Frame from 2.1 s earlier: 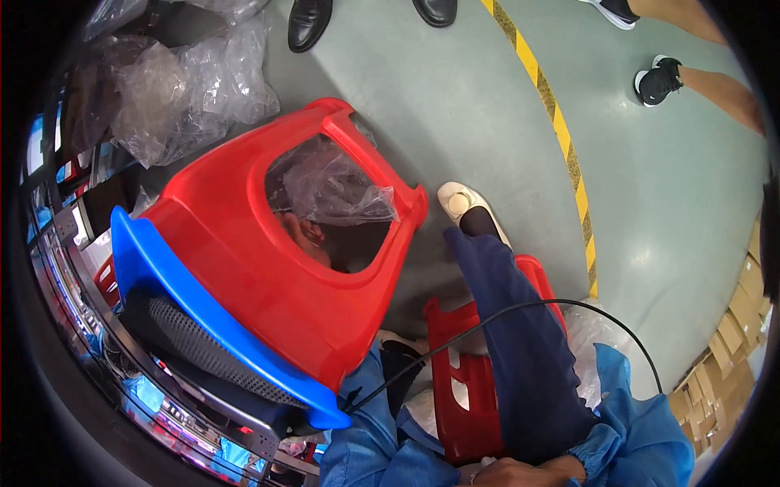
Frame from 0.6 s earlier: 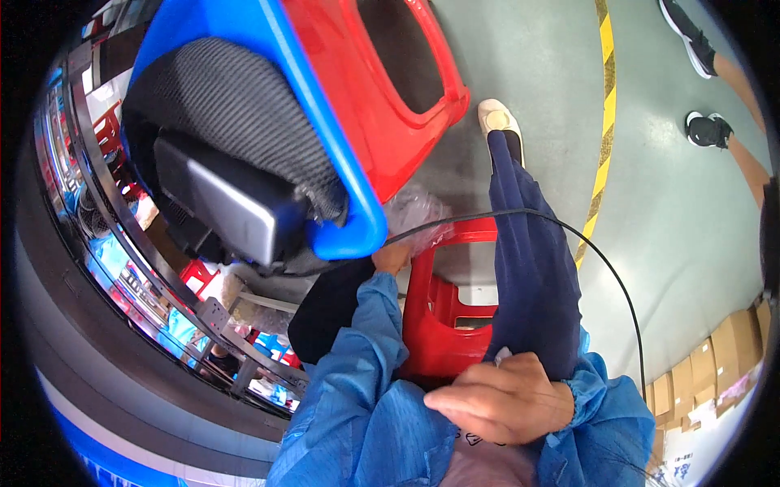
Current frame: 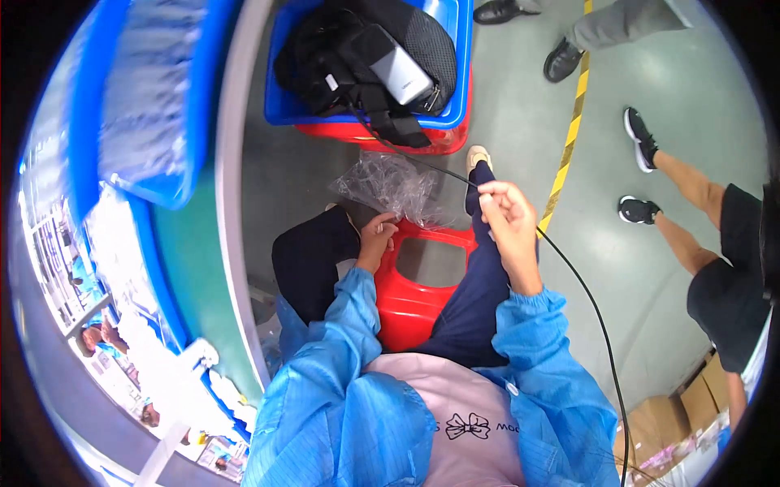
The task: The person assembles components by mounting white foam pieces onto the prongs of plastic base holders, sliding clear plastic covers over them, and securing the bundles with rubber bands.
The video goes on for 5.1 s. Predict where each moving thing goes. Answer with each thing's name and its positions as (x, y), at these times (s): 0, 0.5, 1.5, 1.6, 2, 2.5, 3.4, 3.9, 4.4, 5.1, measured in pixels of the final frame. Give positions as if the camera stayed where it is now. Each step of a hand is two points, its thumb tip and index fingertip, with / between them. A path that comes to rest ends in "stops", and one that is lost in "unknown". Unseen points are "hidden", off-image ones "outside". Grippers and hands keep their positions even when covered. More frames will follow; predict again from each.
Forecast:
pronged plastic base holder: (199, 357) (199, 357) (199, 357) (199, 357) (199, 357) (199, 357) (227, 439) (242, 443) (239, 437) (233, 451)
white foam piece: hidden (420, 256) (329, 481) outside (239, 392) (212, 347) (157, 414) (174, 411) (196, 434) (228, 431)
clear plastic cover: hidden hidden (305, 468) (301, 477) (215, 385) (232, 383) stops
left hand: (397, 225)/(392, 213) (414, 267)/(406, 257) (263, 466)/(296, 436) (261, 457)/(297, 426) (278, 416)/(235, 409) (261, 380)/(221, 373) (241, 441)/(213, 440) (249, 442)/(232, 441) (249, 437)/(226, 436) (244, 446)/(231, 445)
right hand: (485, 197)/(482, 190) (454, 199)/(433, 191) (314, 471)/(304, 467) (306, 478)/(296, 471) (229, 383)/(210, 378) (214, 354)/(198, 343) (129, 400)/(160, 405) (150, 404)/(163, 394) (176, 426)/(184, 418) (233, 399)/(223, 400)

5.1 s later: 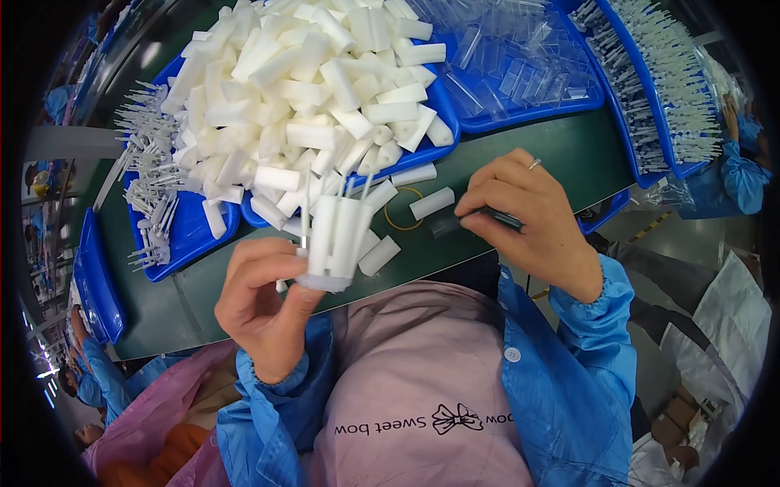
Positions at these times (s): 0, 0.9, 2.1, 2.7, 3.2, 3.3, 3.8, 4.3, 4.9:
pronged plastic base holder: (324, 275) (410, 294) (439, 278) (451, 295) (406, 291) (409, 295) hidden hidden (370, 280)
white foam piece: (345, 237) (423, 258) hidden hidden (420, 258) (421, 261) hidden hidden (392, 246)
white foam piece: (431, 203) (464, 166) (496, 214) (503, 243) (473, 216) (474, 218) hidden hidden (377, 239)
white foam piece: (413, 174) (413, 174) (413, 174) (413, 174) (413, 174) (413, 174) (413, 174) (413, 174) (433, 177)
left hand: (327, 280)/(302, 261) (385, 318)/(414, 298) (416, 307)/(437, 309) (433, 337)/(456, 331) (384, 309)/(415, 302) (387, 311)/(416, 304) (463, 290)/(480, 275) (458, 305)/(472, 287) (348, 278)/(351, 264)
right hand: (471, 222)/(472, 212) (476, 155)/(447, 133) (509, 194)/(516, 182) (518, 227)/(529, 208) (474, 201)/(479, 190) (473, 203)/(478, 192) (444, 247)/(438, 218) (471, 203)/(463, 182) (454, 181)/(465, 178)

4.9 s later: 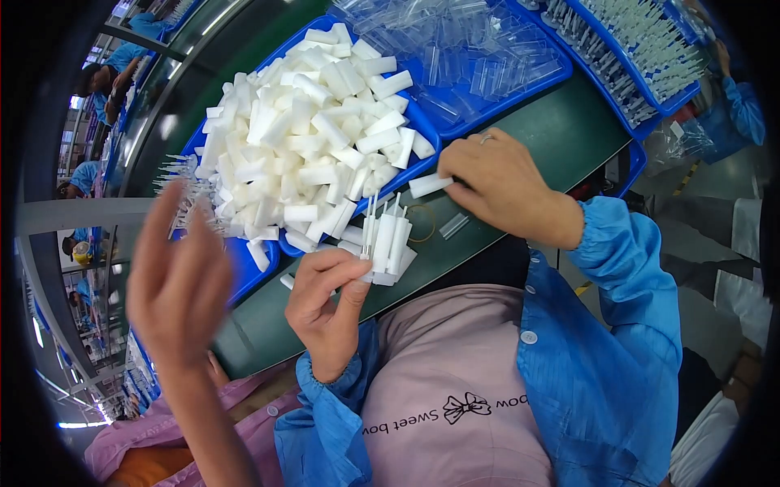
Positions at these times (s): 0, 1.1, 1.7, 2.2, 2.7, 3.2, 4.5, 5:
pronged plastic base holder: (379, 272) hidden hidden hidden (417, 276) (412, 274) (412, 274) (425, 269)
white foam piece: (429, 184) hidden hidden hidden (407, 235) (397, 234) (399, 232) hidden
white foam piece: (378, 141) (378, 141) (378, 141) (378, 141) (378, 141) (382, 138) (430, 163) hidden
left hand: (367, 277)/(366, 264) (484, 219)/(510, 200) (496, 239)/(520, 219) (502, 232)/(527, 216) (403, 279)/(394, 268) (395, 278)/(390, 264) (395, 282)/(399, 265) (463, 226)/(476, 199)
right hand: (450, 183)/(457, 179) (450, 199)/(433, 176) (458, 212)/(445, 187) (455, 217)/(436, 177) (458, 195)/(436, 164) (407, 145)/(400, 132) (430, 137)/(421, 155) (442, 160)/(420, 167)

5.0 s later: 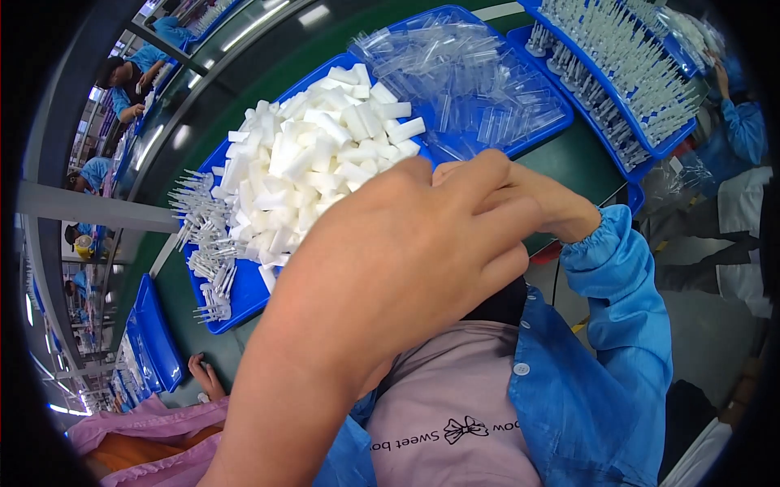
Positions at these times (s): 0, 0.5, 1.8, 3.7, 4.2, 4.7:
pronged plastic base holder: (424, 304) (441, 299) (423, 294) (417, 297) (396, 276) hidden
white foam piece: hidden hidden (416, 246) (411, 265) hidden hidden
left hand: (459, 268)/(471, 245) (473, 218)/(496, 205) (412, 307)/(413, 294) (406, 302)/(390, 290) (394, 318)/(399, 311) (419, 311)/(414, 303)
right hand: (444, 207)/(424, 211) (439, 197)/(425, 181) (451, 193)/(427, 220) (434, 297)/(415, 241) (455, 272)/(437, 235) (469, 266)/(467, 251)

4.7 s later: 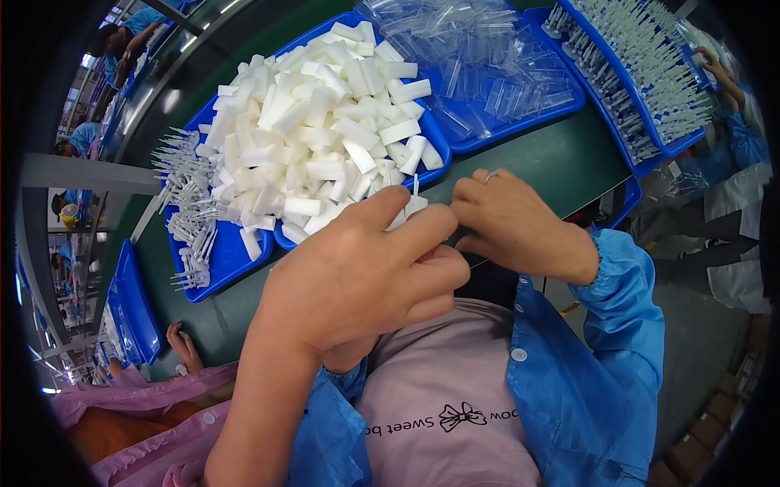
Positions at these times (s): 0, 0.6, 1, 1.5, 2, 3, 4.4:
pronged plastic base holder: hidden hidden hidden (432, 272) (431, 276) (434, 285) (420, 297)
clear plastic cover: hidden (479, 128) (458, 138) (449, 149) (450, 158) (450, 187) (479, 234)
left hand: (415, 287)/(411, 279) (437, 293)/(435, 279) (435, 305)/(435, 299) (401, 295)/(423, 268) (407, 297)/(426, 276) (411, 302)/(427, 284) (407, 308)/(398, 292)
right hand: (467, 242)/(466, 227) (492, 123)/(476, 94) (472, 130)/(453, 105) (463, 140)/(443, 117) (463, 151)/(437, 126) (469, 177)/(441, 149) (474, 258)/(461, 214)

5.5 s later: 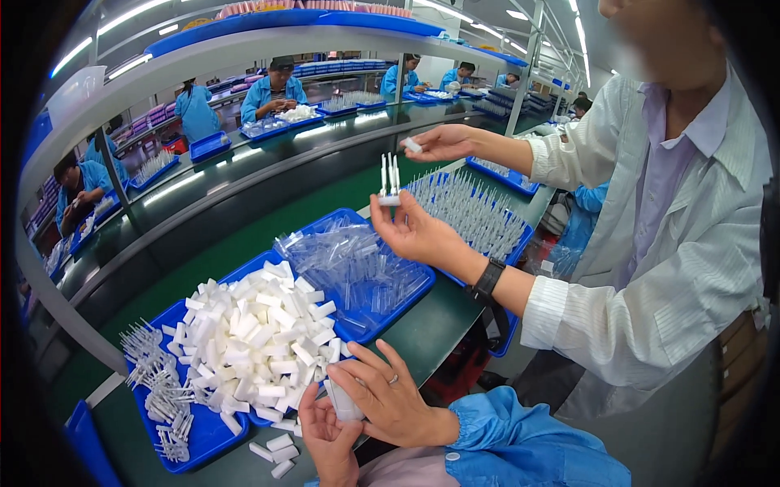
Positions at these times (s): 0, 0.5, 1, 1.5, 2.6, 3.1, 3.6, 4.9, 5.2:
pronged plastic base holder: (346, 408) (342, 407) (338, 400) stops
left hand: (357, 421)/(317, 387) (352, 420)/(323, 389) (339, 415)/(319, 387) stops
right hand: (354, 415)/(335, 368) (350, 420)/(327, 381) (343, 414)/(323, 383) (339, 417)/(320, 380) (338, 411)/(321, 375) (341, 414)/(322, 379) stops

